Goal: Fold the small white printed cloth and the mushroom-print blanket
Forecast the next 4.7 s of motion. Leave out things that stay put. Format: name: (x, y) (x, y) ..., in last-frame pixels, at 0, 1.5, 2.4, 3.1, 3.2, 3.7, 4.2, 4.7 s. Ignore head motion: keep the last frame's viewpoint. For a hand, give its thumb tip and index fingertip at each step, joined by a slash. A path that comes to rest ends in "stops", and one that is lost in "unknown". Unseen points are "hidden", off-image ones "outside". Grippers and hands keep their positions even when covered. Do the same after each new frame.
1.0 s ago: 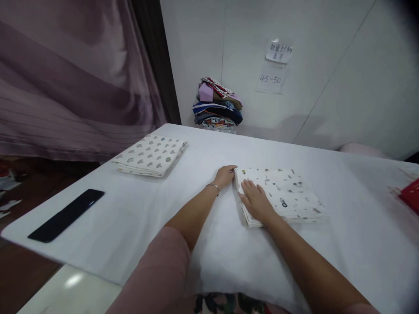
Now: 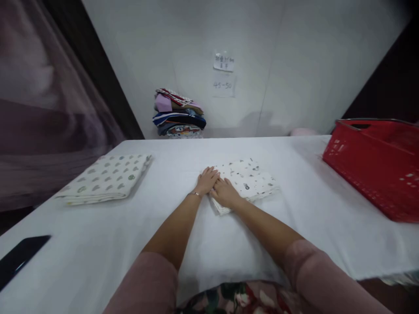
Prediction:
folded white cloth with small mixed prints: (241, 181) (240, 184) (242, 182) (243, 180) (244, 180) (261, 213) (243, 213) (244, 215)

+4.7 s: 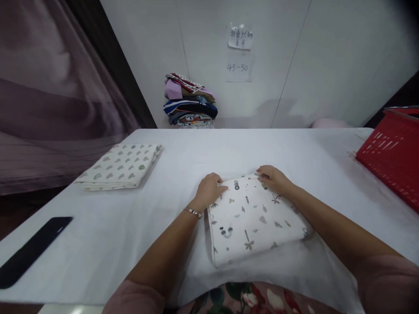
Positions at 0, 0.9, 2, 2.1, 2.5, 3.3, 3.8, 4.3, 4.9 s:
folded white cloth with small mixed prints: (255, 216) (252, 216) (244, 215) (245, 214) (246, 213) (251, 214) (251, 216) (252, 214) (245, 182)
left hand: (225, 187)/(222, 185) (220, 179)/(219, 181) (238, 194)/(233, 178) (238, 194)/(231, 178) (238, 192)/(231, 178) (219, 179)/(216, 186) (220, 180)/(216, 187) (220, 180)/(217, 186) (216, 180)/(212, 186)
right hand: (260, 178)/(258, 178) (256, 174)/(253, 178) (239, 191)/(236, 178) (241, 189)/(240, 176) (249, 184)/(250, 172) (253, 182)/(253, 176) (258, 178)/(259, 172) (263, 175)/(268, 167) (232, 159)/(232, 147)

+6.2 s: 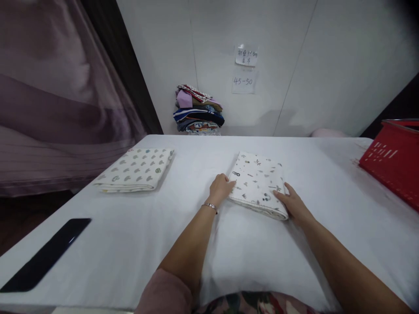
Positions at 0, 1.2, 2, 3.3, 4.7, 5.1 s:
folded white cloth with small mixed prints: (259, 183) (274, 189) stops
left hand: (234, 182)/(228, 183) (252, 201)/(246, 203) (254, 191)/(248, 195) (267, 195)/(265, 190) (252, 216)/(258, 209) (259, 222)/(258, 210)
right hand: (274, 190)/(285, 184) (296, 199)/(301, 188) (258, 218)/(254, 200) (257, 219)/(252, 202) (315, 226)/(307, 212) (299, 223)/(291, 213)

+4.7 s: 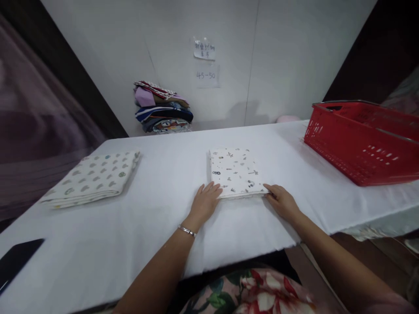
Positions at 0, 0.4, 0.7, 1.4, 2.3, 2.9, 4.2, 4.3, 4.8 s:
folded white cloth with small mixed prints: (236, 171) (234, 172) (233, 173) (233, 173) (232, 173) (232, 174) (245, 168) stops
left hand: (218, 199)/(224, 192) (223, 202)/(224, 192) (221, 199)/(223, 194) (222, 196)/(226, 197) (222, 196)/(224, 200) (221, 196)/(224, 199) (231, 194)/(235, 194) (224, 186)/(228, 187) (219, 168)/(227, 165)
right hand: (268, 195)/(263, 186) (255, 195)/(250, 189) (255, 197)/(250, 192) (210, 161)/(216, 167) (211, 157)/(209, 154) (212, 159)/(210, 155) (249, 167)/(246, 163) (243, 177)/(240, 173) (243, 185)/(244, 186)

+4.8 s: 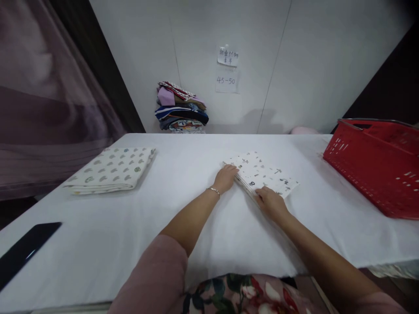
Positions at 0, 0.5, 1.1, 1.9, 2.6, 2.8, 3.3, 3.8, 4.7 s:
folded white cloth with small mixed prints: (259, 176) (259, 174) (259, 174) (259, 174) (259, 174) (260, 174) (252, 181) (243, 193) (243, 194)
left hand: (232, 175)/(240, 172) (236, 175)/(242, 175) (236, 177)/(241, 177) (235, 178)/(240, 176) (234, 171)/(236, 172) (231, 164)/(228, 159) (218, 184)/(217, 178) (224, 194)/(222, 182) (230, 179)/(223, 170)
right hand: (256, 196)/(256, 198) (258, 193)/(256, 196) (257, 196)/(257, 198) (256, 197)/(257, 198) (255, 202)/(253, 200) (256, 203)/(252, 199) (271, 212)/(261, 208) (275, 207)/(265, 204) (257, 191)/(258, 181)

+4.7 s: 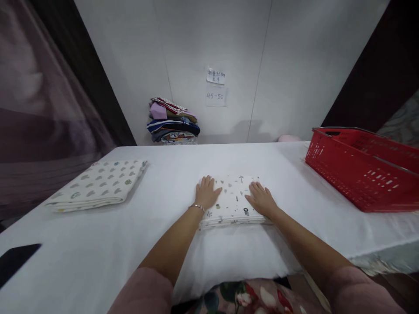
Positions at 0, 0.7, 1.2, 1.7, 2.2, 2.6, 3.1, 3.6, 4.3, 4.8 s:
left hand: (221, 186)/(215, 178) (220, 189)/(214, 180) (232, 201)/(224, 189) (231, 204)/(224, 190) (227, 215)/(227, 205) (215, 227)/(224, 215) (213, 224)/(228, 211) (235, 223)/(237, 204) (216, 219)/(229, 208) (210, 213)/(225, 200)
right hand: (247, 196)/(249, 187) (241, 185)/(244, 176) (240, 184)/(244, 176) (225, 190)/(226, 180) (246, 205)/(241, 196) (267, 223)/(254, 212) (265, 215)/(251, 206) (269, 205)/(252, 197) (266, 214)/(253, 207) (273, 205)/(255, 196)

